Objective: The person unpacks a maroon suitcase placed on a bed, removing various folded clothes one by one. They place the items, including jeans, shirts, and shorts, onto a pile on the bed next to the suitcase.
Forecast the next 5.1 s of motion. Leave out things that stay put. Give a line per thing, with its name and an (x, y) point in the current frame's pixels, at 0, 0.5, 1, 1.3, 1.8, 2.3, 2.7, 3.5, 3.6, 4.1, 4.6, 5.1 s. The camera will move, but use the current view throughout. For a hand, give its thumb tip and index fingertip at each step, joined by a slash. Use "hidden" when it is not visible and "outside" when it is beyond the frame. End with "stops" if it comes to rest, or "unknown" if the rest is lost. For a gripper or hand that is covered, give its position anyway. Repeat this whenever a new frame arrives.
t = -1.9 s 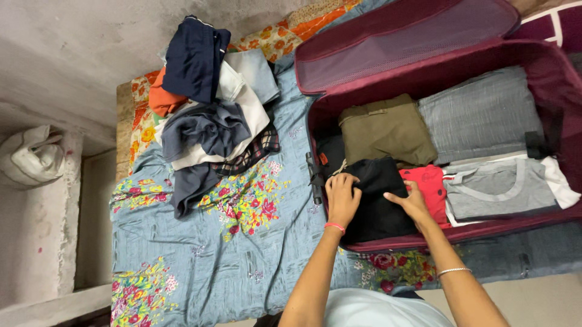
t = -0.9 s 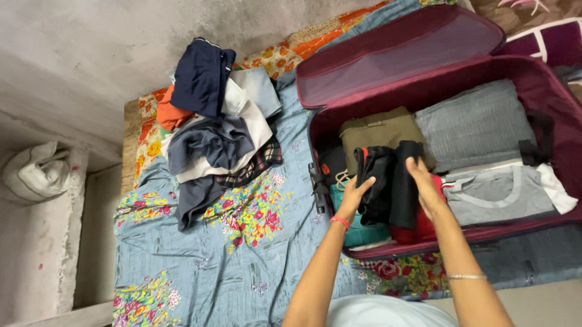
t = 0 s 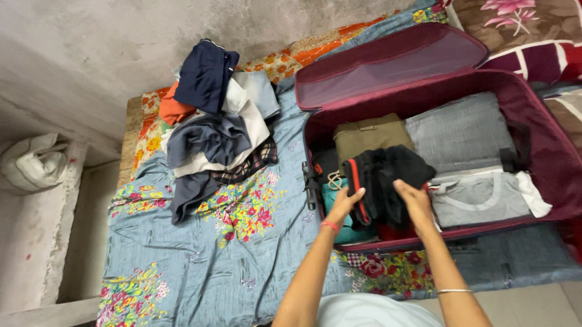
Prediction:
black jeans with red waistband stripe: (387, 182) (386, 178) (329, 145) (263, 154) (186, 124) (182, 83) (178, 83) stops
teal checked shirt: (346, 218) (346, 218) (346, 218) (346, 218) (346, 218) (346, 218) (346, 218) (346, 218) (346, 218) (346, 218) (346, 218) (334, 204)
left hand: (362, 190)/(362, 189) (345, 171)/(349, 171) (280, 142)/(290, 147) (222, 158)/(232, 157) (154, 119)/(160, 119) (214, 120)/(205, 103) (216, 126)/(211, 108) (272, 160)/(270, 138) (281, 169)/(282, 146) (322, 198)/(326, 177) (334, 211)/(335, 201) (330, 217)/(327, 210)
right hand: (399, 187)/(398, 185) (426, 184)/(420, 185) (384, 146)/(377, 143) (318, 153)/(313, 151) (225, 129)/(224, 128) (216, 117)/(211, 94) (215, 121)/(209, 100) (273, 152)/(278, 133) (284, 159)/(288, 140) (349, 188)/(352, 176) (344, 223)/(347, 210) (339, 217)/(332, 208)

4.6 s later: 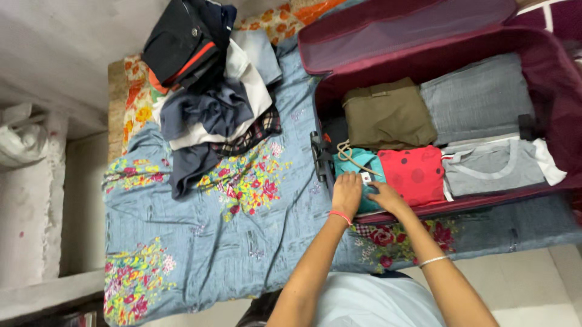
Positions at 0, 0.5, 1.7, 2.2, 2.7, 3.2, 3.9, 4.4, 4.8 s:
teal checked shirt: (360, 177) (358, 177) (438, 146) (405, 173) (418, 143) (398, 151) (310, 138) (277, 129) (280, 107)
left hand: (358, 184)/(359, 174) (352, 190)/(349, 183) (378, 142)/(370, 132) (371, 175)/(364, 167) (385, 134)/(381, 128) (377, 134)/(385, 138) (283, 131)/(294, 135) (263, 130)/(273, 129) (275, 111)/(274, 109)
right hand: (365, 195)/(367, 182) (358, 189)/(350, 180) (515, 153)/(524, 143) (430, 168)/(442, 144) (446, 143)/(447, 129) (428, 151)/(425, 138) (336, 131)/(333, 123) (280, 143)/(298, 123) (286, 122)/(298, 100)

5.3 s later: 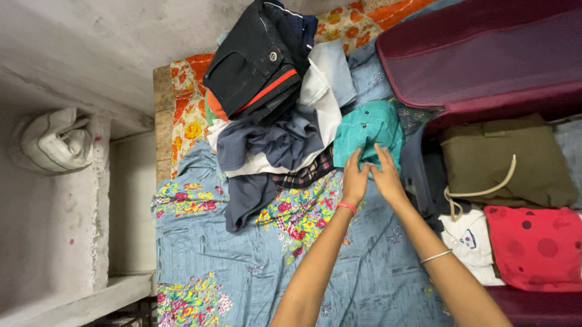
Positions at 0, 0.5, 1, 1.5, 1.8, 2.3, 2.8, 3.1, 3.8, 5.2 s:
olive drawstring shorts: (507, 162) (507, 162) (507, 162) (507, 162) (507, 162) (496, 159) (524, 165) outside (497, 217) (500, 216)
left hand: (367, 164)/(358, 149) (427, 178)/(424, 158) (489, 204)/(489, 187) (484, 183)/(480, 169) (456, 179)/(448, 166) (438, 176)/(413, 166) (450, 189)/(440, 172) (466, 180)/(474, 162) (436, 207)/(438, 206) (370, 208)/(390, 197)
right hand: (370, 165)/(378, 145) (427, 175)/(436, 155) (508, 200)/(510, 186) (537, 182)/(535, 171) (521, 177)/(529, 161) (512, 181)/(532, 167) (528, 195)/(545, 180) outside/(580, 175) (490, 231)/(490, 202) (564, 226)/(533, 204)

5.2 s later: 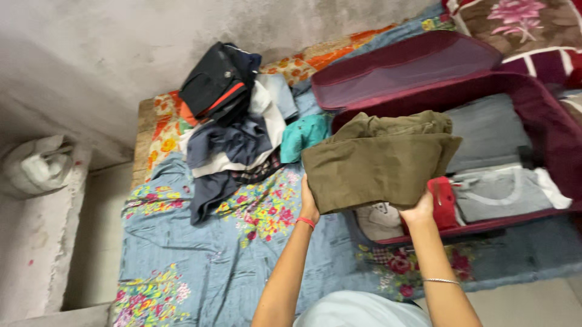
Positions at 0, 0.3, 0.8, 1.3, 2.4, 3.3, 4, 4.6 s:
olive drawstring shorts: (380, 163) (330, 157) (298, 133) (290, 144) (282, 144) stops
left hand: (305, 174)/(321, 170) (271, 177)/(285, 174) (275, 156)/(274, 146) (275, 163)/(265, 153) (342, 169)/(343, 157) (387, 189)/(386, 180) (372, 180)/(372, 173) (362, 179)/(365, 179)
right hand: (425, 174)/(407, 163) (368, 157)/(353, 152) (296, 140)/(308, 147) (306, 170)/(303, 161) (347, 171)/(350, 158) (425, 185)/(425, 177) (402, 176)/(401, 168) (375, 172)/(380, 168)

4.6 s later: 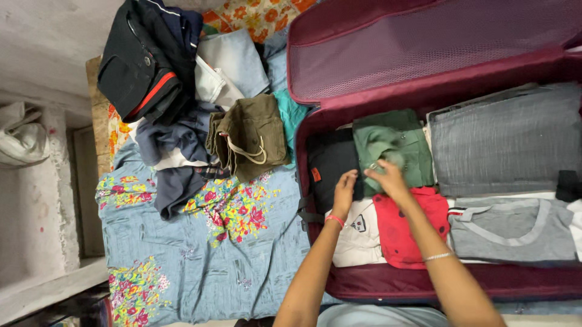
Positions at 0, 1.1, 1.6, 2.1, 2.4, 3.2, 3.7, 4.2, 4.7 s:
green button-up shirt: (392, 151) (409, 191) (415, 195) (403, 193) (400, 188) (441, 194) (376, 189) (242, 199) (187, 184)
left hand: (351, 175)/(356, 171) (375, 184)/(372, 176) (374, 172)/(369, 162) (402, 184)/(393, 175) (396, 179)/(395, 165) (378, 190)/(374, 180) (319, 184)/(318, 175) (202, 203)/(202, 194) (141, 194)/(136, 183)
right hand: (366, 171)/(374, 161) (427, 176)/(417, 168) (465, 163)/(472, 161) (428, 191)/(475, 147) (425, 181)/(426, 165) (504, 184)/(495, 171) (443, 186)/(422, 164) (277, 198)/(263, 186) (205, 195)/(201, 177)

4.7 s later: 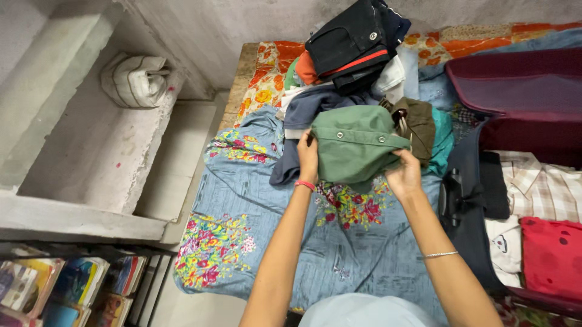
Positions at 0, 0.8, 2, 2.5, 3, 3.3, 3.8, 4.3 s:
green button-up shirt: (357, 144) (329, 162) (324, 163) stops
left hand: (315, 137)/(314, 128) (362, 173)/(361, 162) (496, 211)/(501, 196) (568, 230)/(576, 214) outside outside outside/(581, 254) outside
right hand: (396, 150)/(390, 137) (373, 173)/(374, 166) (509, 203)/(502, 193) outside outside outside outside outside

